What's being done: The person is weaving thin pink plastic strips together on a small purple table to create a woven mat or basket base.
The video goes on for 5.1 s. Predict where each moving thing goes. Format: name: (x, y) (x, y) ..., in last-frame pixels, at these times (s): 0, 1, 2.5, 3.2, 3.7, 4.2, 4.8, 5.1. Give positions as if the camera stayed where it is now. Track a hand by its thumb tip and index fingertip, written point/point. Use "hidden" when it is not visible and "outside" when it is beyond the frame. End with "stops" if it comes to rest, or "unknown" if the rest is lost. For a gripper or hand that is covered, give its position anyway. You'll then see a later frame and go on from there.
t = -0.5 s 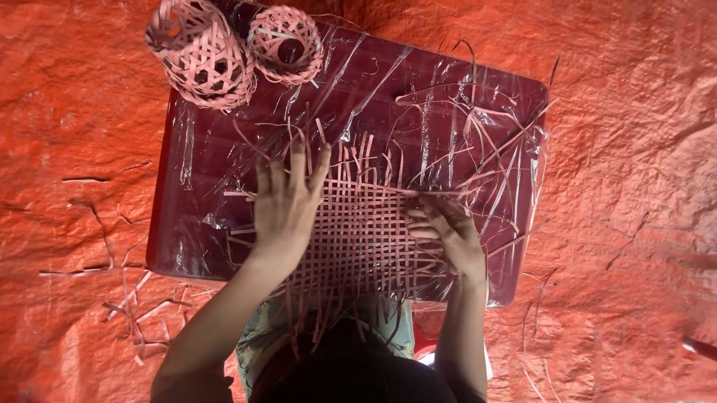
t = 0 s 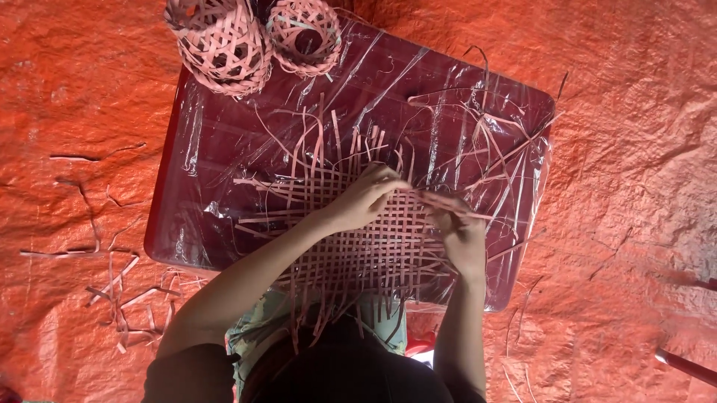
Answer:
thin pink plastic strip: (431, 201) (434, 196) (414, 182) (414, 182) (426, 185) (430, 198) (427, 191) (439, 183)
left hand: (386, 196)/(407, 189) (383, 188)/(393, 187) (379, 186)/(397, 177) (379, 191)/(396, 151) (399, 196)/(423, 179) (396, 192)/(407, 195) (396, 188)/(419, 170) (416, 192)/(423, 181)
right hand: (434, 211)/(424, 195) (484, 156)/(498, 148) (397, 201)/(396, 189) (423, 182)/(430, 178) (433, 186)/(433, 190) (429, 196)/(438, 170) (433, 206)/(437, 192) (428, 216)/(426, 212)

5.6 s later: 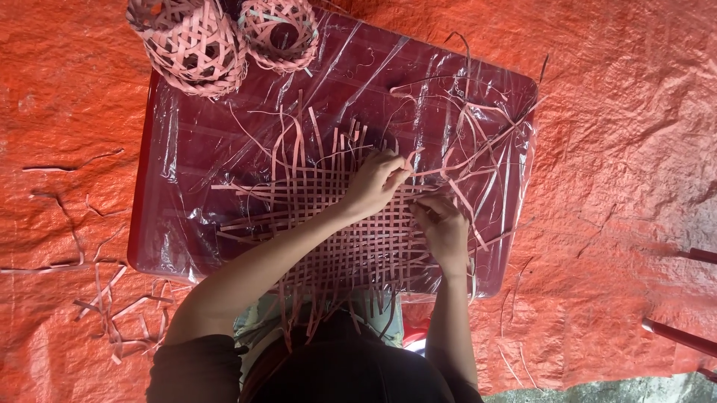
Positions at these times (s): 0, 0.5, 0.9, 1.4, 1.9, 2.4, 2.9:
left hand: (406, 172)/(405, 177) (404, 184)/(407, 184) (401, 176)/(402, 178) (400, 182)/(402, 176) (403, 188)/(399, 179) (403, 191)/(398, 181) (402, 184)/(400, 180)
right hand: (411, 206)/(414, 202) (429, 199)/(433, 199) (454, 205)/(452, 192) (471, 180)/(475, 183) (459, 198)/(465, 194) (425, 192)/(425, 190) (428, 187)/(436, 184)

